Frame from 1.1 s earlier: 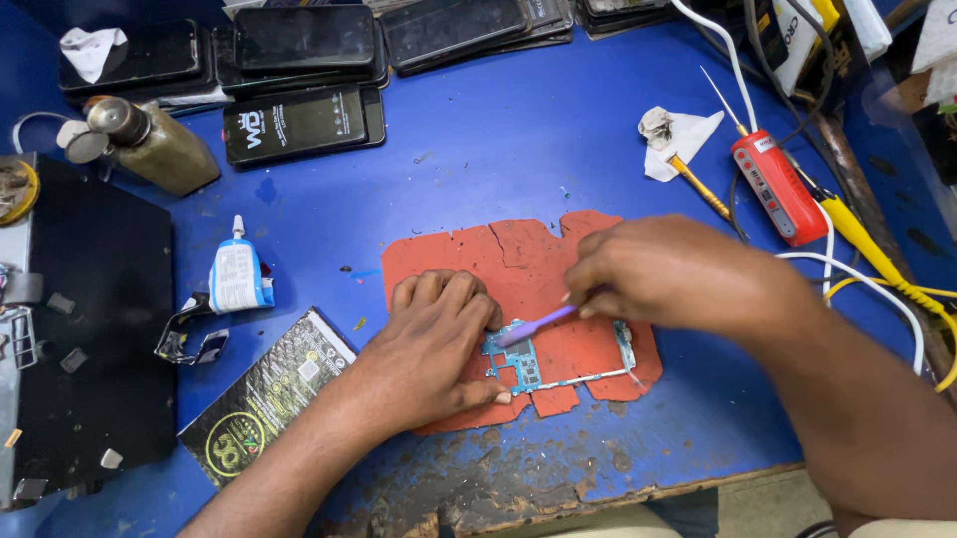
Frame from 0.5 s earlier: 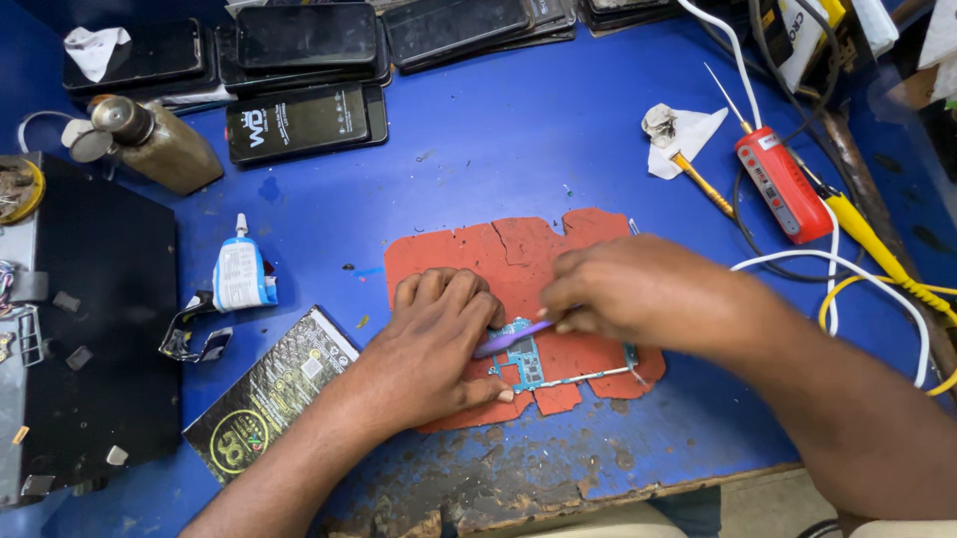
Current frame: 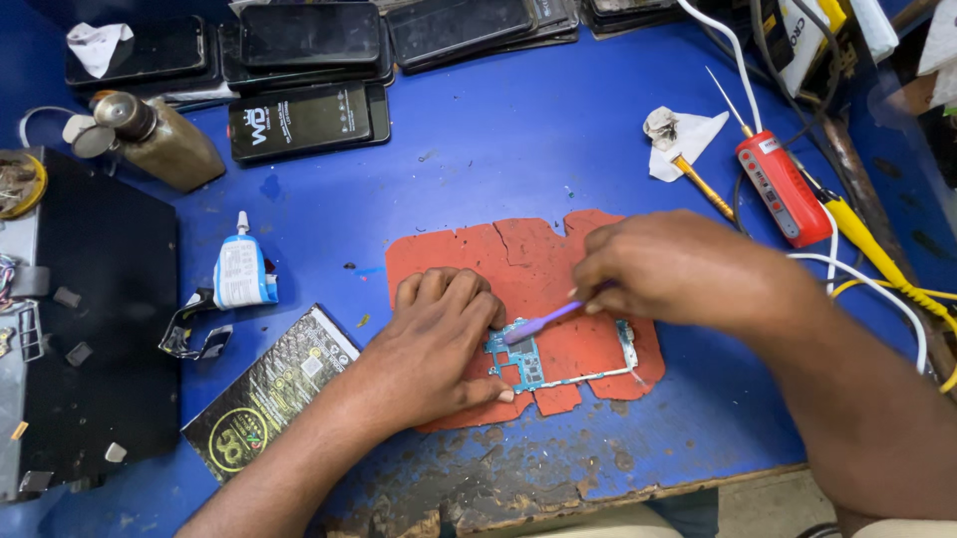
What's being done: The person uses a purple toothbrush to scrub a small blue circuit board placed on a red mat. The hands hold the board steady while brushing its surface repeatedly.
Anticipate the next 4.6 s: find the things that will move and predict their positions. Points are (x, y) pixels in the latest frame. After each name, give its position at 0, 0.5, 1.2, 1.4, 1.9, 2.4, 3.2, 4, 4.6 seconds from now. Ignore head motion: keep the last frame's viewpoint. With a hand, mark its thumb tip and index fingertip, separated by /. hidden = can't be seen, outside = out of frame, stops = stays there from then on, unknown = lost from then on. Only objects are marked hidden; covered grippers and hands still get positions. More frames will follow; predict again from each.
purple toothbrush: (561, 314) (531, 328) (573, 286) (561, 274) (557, 271) (550, 289) (534, 340) (541, 329) (535, 329)
right hand: (586, 326)/(571, 309) (578, 327)/(565, 318) (621, 285)/(599, 265) (611, 273)/(576, 244) (605, 253)/(579, 242) (575, 284)/(579, 262) (563, 307)/(561, 298) (565, 314)/(558, 304) (566, 299)/(566, 285)

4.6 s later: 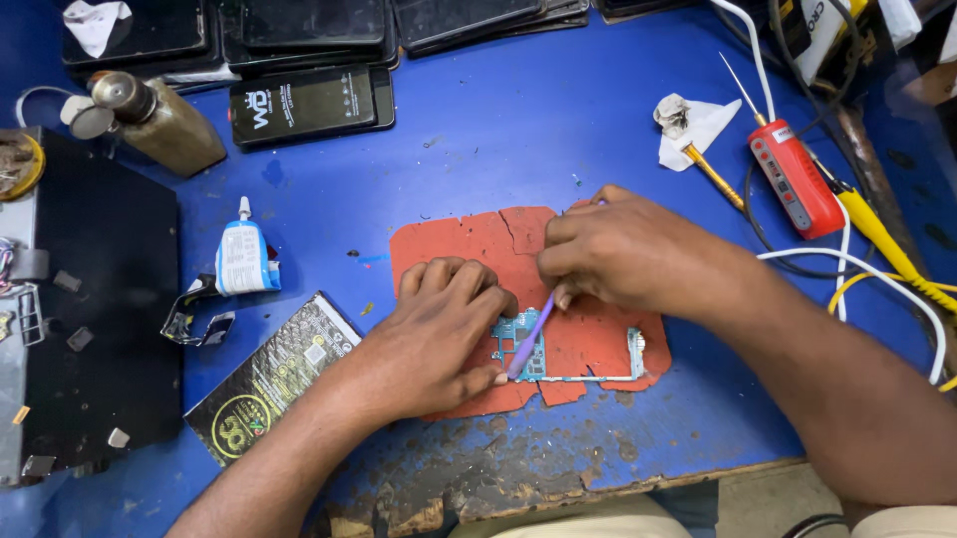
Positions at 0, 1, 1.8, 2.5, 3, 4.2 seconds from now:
purple toothbrush: (543, 317) (538, 315) (557, 310) (544, 312) (559, 306) (535, 313)
right hand: (574, 286)/(575, 273) (575, 318)/(587, 295) (580, 323)/(590, 295) (570, 324)/(580, 298) (574, 323)/(588, 292) (556, 330)/(566, 306)

